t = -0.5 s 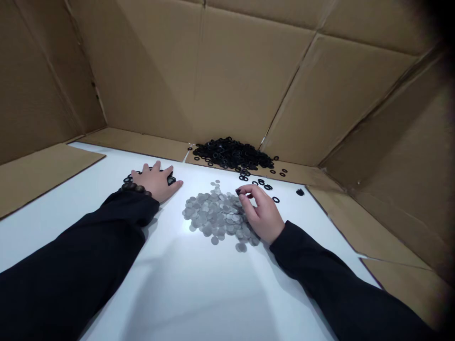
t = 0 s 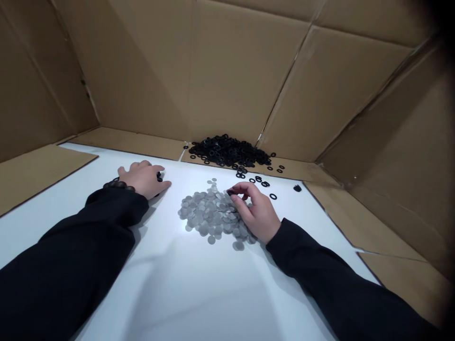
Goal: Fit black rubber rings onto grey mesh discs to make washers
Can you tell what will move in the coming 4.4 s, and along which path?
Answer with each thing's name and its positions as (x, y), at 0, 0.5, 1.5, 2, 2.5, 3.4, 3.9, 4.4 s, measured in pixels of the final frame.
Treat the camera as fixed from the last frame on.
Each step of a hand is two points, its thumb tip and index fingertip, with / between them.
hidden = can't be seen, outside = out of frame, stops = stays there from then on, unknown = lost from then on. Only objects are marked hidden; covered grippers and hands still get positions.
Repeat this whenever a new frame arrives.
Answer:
black rubber ring: (230, 192) (225, 200) (214, 197) (219, 199) stops
black-rimmed mesh washer: (160, 176) (168, 185) stops
left hand: (171, 181)/(164, 171) (229, 196)/(223, 206) (217, 197)/(214, 201) (221, 199)/(219, 203) (224, 205)/(222, 206) (224, 199)/(222, 204) (223, 197)/(222, 197) (224, 201)/(222, 205)
right hand: (234, 197)/(234, 190) (227, 208)/(224, 197) (225, 199)/(225, 200) (224, 200)/(225, 192) (221, 201)/(222, 202) (225, 199)/(226, 204) (224, 198)/(224, 202) (226, 201)/(227, 207)

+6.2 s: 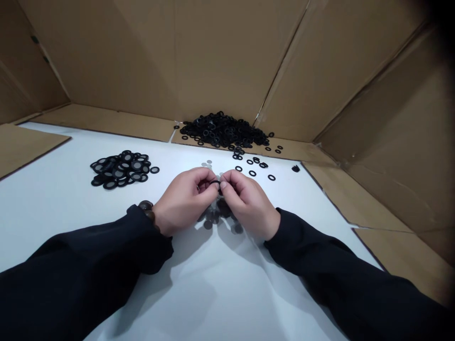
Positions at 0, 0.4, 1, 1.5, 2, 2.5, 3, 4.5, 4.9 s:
left hand: (219, 186)/(219, 191) (219, 181)/(216, 184) (220, 181)/(218, 187) (222, 185)/(218, 190) (219, 185)/(215, 193) (220, 188)/(216, 193) (225, 189)/(221, 193) (225, 195)/(222, 200) (222, 189)/(220, 196)
right hand: (222, 184)/(224, 191) (219, 183)/(218, 188) (221, 184)/(224, 190) (218, 196)/(219, 182) (220, 193)/(216, 179) (220, 186)/(222, 190) (218, 194)/(219, 183) (225, 199)/(209, 183) (224, 197)/(212, 182)

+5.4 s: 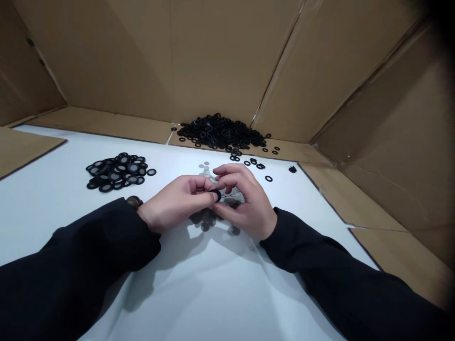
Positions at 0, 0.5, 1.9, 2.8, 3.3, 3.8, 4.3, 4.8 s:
black rubber ring: (216, 195) (215, 197) (153, 167) stops
grey mesh disc: (216, 195) (215, 197) (153, 167) stops
black rubber ring: (260, 166) (260, 166) (219, 180) (200, 183) (205, 184) (207, 189) (208, 183) (210, 181)
grey mesh disc: hidden hidden hidden (214, 192) (214, 185) (210, 189) (209, 184) (211, 183)
left hand: (221, 198)/(217, 203) (219, 199)/(212, 207) (203, 177)/(203, 183) (209, 182)/(203, 189) (213, 187)/(208, 189) (211, 193)/(210, 197) (209, 183)/(207, 190) (215, 180)/(212, 188)
right hand: (214, 203)/(216, 189) (213, 208)/(211, 186) (222, 187)/(219, 170) (217, 192)/(213, 193) (218, 188)/(217, 192) (212, 191)/(211, 188) (213, 186)/(217, 191) (212, 185)/(217, 190)

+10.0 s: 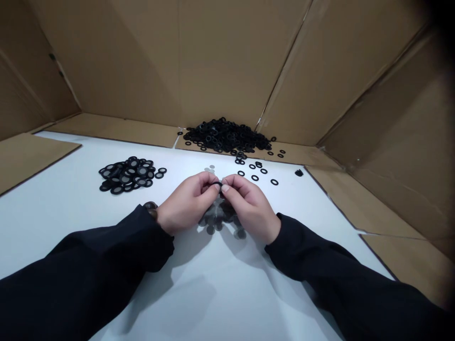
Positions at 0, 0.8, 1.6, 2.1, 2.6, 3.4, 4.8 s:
left hand: (224, 188)/(221, 193) (225, 191)/(220, 194) (222, 187)/(218, 193) (222, 189)/(218, 190) (220, 190)/(217, 192) (220, 193)/(218, 197) (221, 199)/(217, 200)

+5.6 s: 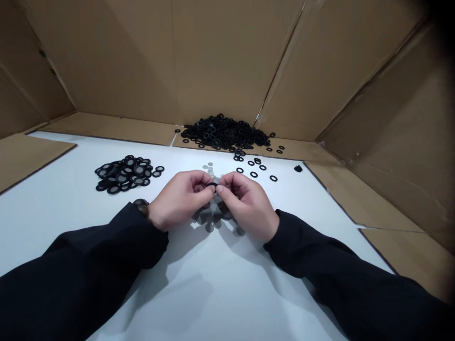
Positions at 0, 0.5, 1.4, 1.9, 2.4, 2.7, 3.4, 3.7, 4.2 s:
black rubber ring: (213, 188) (214, 189) (215, 195) (216, 195) (214, 196) (212, 197) (145, 158) hidden hidden
grey mesh disc: (213, 189) (214, 190) (215, 195) (216, 195) (214, 196) (212, 197) (145, 158) hidden hidden
black rubber ring: (254, 174) (254, 174) (254, 174) (254, 174) (254, 174) (254, 174) (255, 172) (243, 173) (213, 185)
left hand: (218, 191)/(214, 196) (219, 192)/(216, 195) (220, 196)/(218, 202) (221, 196)/(217, 202) (221, 200)/(214, 206) (220, 197)/(219, 205) (148, 159)/(149, 165) (152, 159)/(154, 163) (217, 183)/(215, 189)
right hand: (217, 188)/(219, 191) (217, 199)/(215, 181) (218, 197)/(214, 188) (217, 198)/(214, 189) (212, 206)/(214, 189) (220, 202)/(203, 188) (251, 174)/(250, 173) (243, 174)/(242, 176) (219, 182)/(216, 182)

